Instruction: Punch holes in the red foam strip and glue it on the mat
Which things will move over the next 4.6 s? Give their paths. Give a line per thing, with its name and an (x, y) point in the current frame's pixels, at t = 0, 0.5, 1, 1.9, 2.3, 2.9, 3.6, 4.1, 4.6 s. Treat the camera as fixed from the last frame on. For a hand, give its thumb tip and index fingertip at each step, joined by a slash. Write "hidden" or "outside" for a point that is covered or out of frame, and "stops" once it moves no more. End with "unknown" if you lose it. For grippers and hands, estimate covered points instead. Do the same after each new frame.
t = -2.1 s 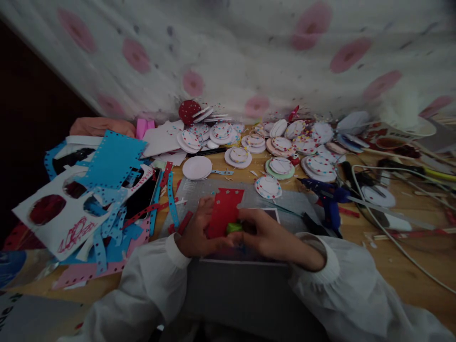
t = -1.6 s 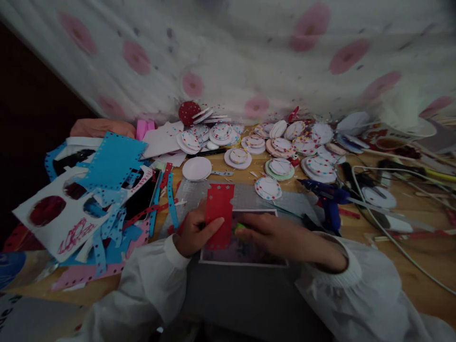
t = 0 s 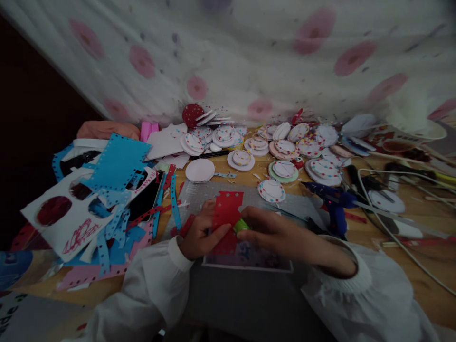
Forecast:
red foam strip: (226, 219) (228, 228) (224, 229) (227, 227) (225, 227) (223, 228) stops
small green hole punch: (241, 227) (238, 232) (236, 224) (239, 224) (237, 231) (236, 233) (251, 226) (254, 226) (257, 232)
left hand: (232, 225)/(229, 236) (232, 226)/(235, 237) (229, 220)/(229, 240) (229, 223)/(241, 223) unknown
right hand: (238, 235)/(239, 232) (229, 241)/(227, 239) (227, 227)/(227, 234) (229, 228)/(230, 232) (228, 240)/(224, 237) (230, 240)/(223, 240) (242, 233)/(250, 238) (253, 236)/(245, 232) (256, 237)/(244, 244)

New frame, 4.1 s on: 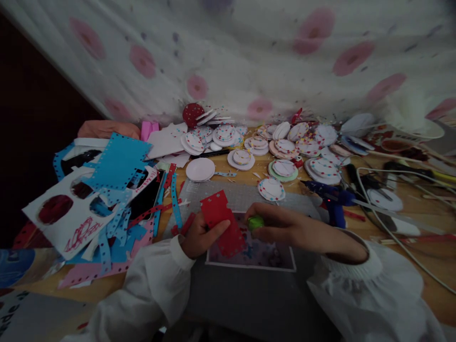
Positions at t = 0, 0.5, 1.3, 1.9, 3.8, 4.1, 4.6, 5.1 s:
red foam strip: (222, 222) (223, 225) (223, 226) (225, 228) (227, 232) (226, 231) stops
small green hole punch: (255, 223) (258, 229) (259, 231) (245, 214) (237, 227) stops
left hand: (229, 221)/(227, 228) (229, 222)/(227, 230) (229, 223)/(223, 232) (231, 223)/(231, 228) (231, 217)/(237, 231) (229, 220)/(237, 229) (246, 248)/(240, 213) (245, 250)/(238, 219)
right hand: (254, 233)/(246, 230) (257, 234)/(245, 241) (257, 234)/(248, 239) (246, 214)/(248, 218) (231, 221)/(227, 227) (230, 230)/(225, 226) (234, 234)/(231, 228) (233, 234)/(231, 230)

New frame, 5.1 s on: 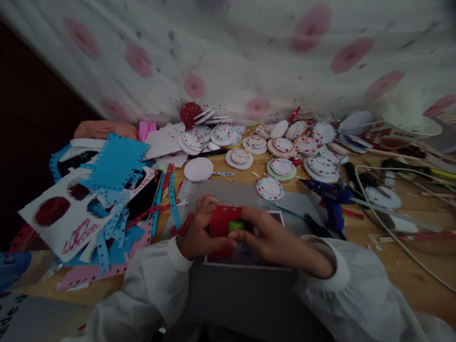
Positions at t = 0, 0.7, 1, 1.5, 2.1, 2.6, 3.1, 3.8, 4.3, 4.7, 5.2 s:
red foam strip: (222, 229) (220, 221) (216, 215) (237, 265) (213, 199) (216, 184) (227, 268) (233, 257) (230, 252) (227, 256) (224, 255)
small green hole punch: (236, 227) (268, 234) (284, 237) hidden hidden hidden (276, 215) stops
pale pink rectangular tray: (247, 244) (247, 244) (247, 244) (255, 243) (233, 203) (233, 193) (230, 190) stops
left hand: (242, 250)/(236, 219) (224, 220)/(227, 221) (217, 214)/(222, 211) (234, 258)/(236, 260) (211, 208)/(207, 220) (215, 193)/(216, 194) (221, 261)/(234, 248) (235, 281)/(239, 247) (221, 248)/(223, 245) (219, 245)/(223, 247) (208, 250)/(216, 241)
right hand: (230, 234)/(228, 230) (261, 231)/(261, 242) (261, 236)/(272, 248) (345, 308)/(331, 324) outside (296, 250)/(285, 245) (290, 228)/(278, 217) (344, 262)/(334, 245) (243, 255)/(237, 249) (237, 247)/(232, 249) (239, 261)/(232, 255)

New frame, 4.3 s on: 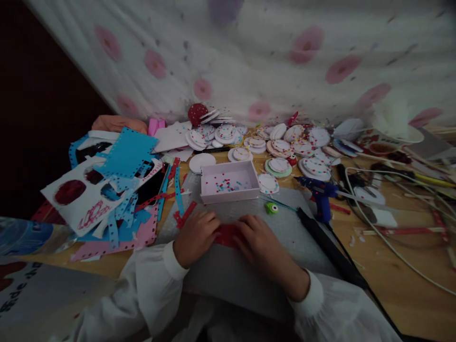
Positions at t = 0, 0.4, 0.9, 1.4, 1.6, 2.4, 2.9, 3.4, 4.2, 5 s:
red foam strip: (227, 235) (224, 237) (222, 236) (221, 235) (225, 233) (225, 234) (227, 236) (223, 236) (226, 239) (236, 245)
left hand: (219, 231)/(221, 229) (217, 227)/(221, 230) (208, 230)/(215, 224) (206, 232)/(214, 224) (214, 245)/(221, 230) (223, 256)/(231, 232) (223, 249)/(230, 232) (221, 252)/(222, 278) (213, 232)/(215, 233) (225, 220)/(224, 225)
right hand: (239, 237)/(233, 231) (234, 231)/(229, 232) (234, 242)/(228, 238) (233, 245)/(229, 239) (234, 245)/(227, 238) (243, 245)/(230, 236) (243, 246)/(230, 233) (242, 247)/(230, 240) (245, 245)/(231, 231) (231, 223)/(243, 244)

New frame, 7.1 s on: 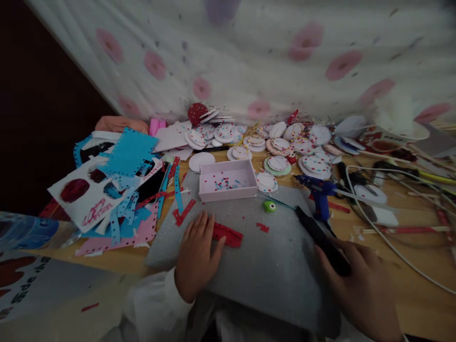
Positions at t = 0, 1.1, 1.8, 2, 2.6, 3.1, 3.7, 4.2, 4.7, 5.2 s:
black corded pen-shaped heat tool: (324, 243) (263, 281) (262, 279) (263, 276) (263, 270) (263, 267) (266, 266) (265, 263) (260, 253) (261, 255)
left hand: (221, 238)/(218, 216) (222, 235)/(220, 209) (230, 239)/(218, 211) stops
right hand: (319, 249)/(328, 239) (267, 290)/(260, 271) (267, 285)/(261, 265) (270, 284)/(263, 264) (270, 276)/(261, 257) (270, 273)/(260, 255) (273, 269)/(262, 253) (272, 268)/(262, 252) (263, 256)/(254, 242) (266, 260)/(256, 245)

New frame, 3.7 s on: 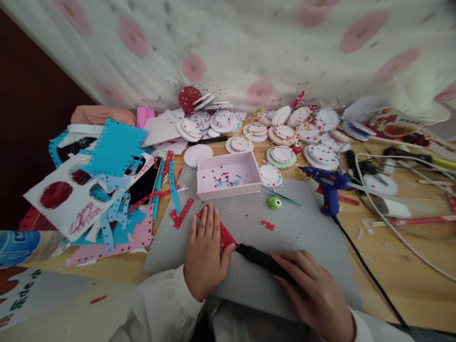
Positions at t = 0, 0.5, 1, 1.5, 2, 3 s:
black corded pen-shaped heat tool: (271, 265) (270, 262) (264, 252) (265, 254) (263, 252) (256, 243)
right hand: (280, 272)/(268, 255) (279, 270)/(267, 253) (269, 257)/(258, 243) (272, 262)/(261, 246) (267, 257)/(257, 242) (260, 248)/(251, 234)

